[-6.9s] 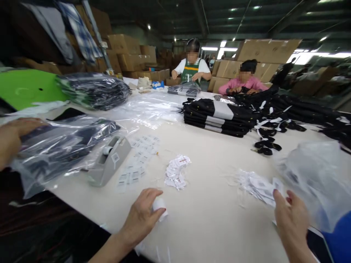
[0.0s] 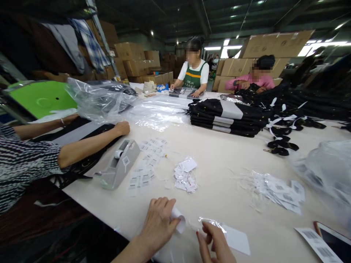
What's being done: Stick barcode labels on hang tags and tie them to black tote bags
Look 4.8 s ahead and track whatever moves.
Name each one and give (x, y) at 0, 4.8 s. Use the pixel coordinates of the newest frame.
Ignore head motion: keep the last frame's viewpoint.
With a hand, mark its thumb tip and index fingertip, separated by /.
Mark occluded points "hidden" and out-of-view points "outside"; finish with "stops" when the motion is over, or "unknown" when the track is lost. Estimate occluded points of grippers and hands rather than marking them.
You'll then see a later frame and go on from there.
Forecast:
white roll of label paper: (178, 218) (170, 212)
left hand: (176, 218)/(177, 203) outside

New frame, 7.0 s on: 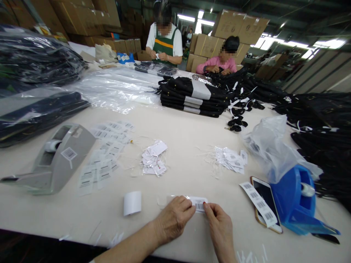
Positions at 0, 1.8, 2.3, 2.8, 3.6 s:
white hang tag in clear sleeve: (196, 205) (187, 201) (182, 201) (176, 201) (183, 202)
barcode label: (199, 205) (189, 202) (183, 201) (177, 201) (186, 201)
left hand: (190, 213)/(195, 212) (179, 209)/(183, 193) unknown
right hand: (205, 202)/(203, 210) (190, 209)/(198, 198) unknown

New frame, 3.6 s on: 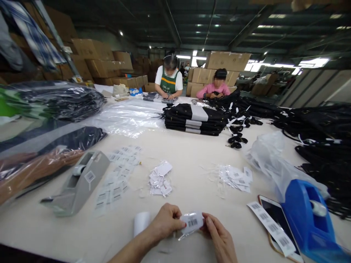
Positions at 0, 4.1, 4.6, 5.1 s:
pile of white hang tags: (161, 180) (161, 180) (155, 173) (157, 175)
left hand: (184, 226)/(181, 224) (170, 187)/(167, 171) (126, 202)/(119, 179) (133, 168)/(129, 156)

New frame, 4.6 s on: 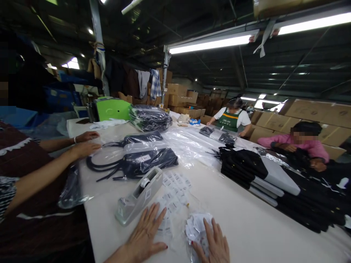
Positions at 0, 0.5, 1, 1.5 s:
pile of white hang tags: (199, 230) (198, 230) (200, 235) (167, 231)
left hand: (161, 248)/(165, 211) (179, 204)/(179, 187) (185, 189)/(183, 176) (180, 191)/(181, 184)
right hand: (196, 241)/(204, 223) (192, 238)/(199, 222) (205, 236)/(207, 222) (170, 216)/(179, 208)

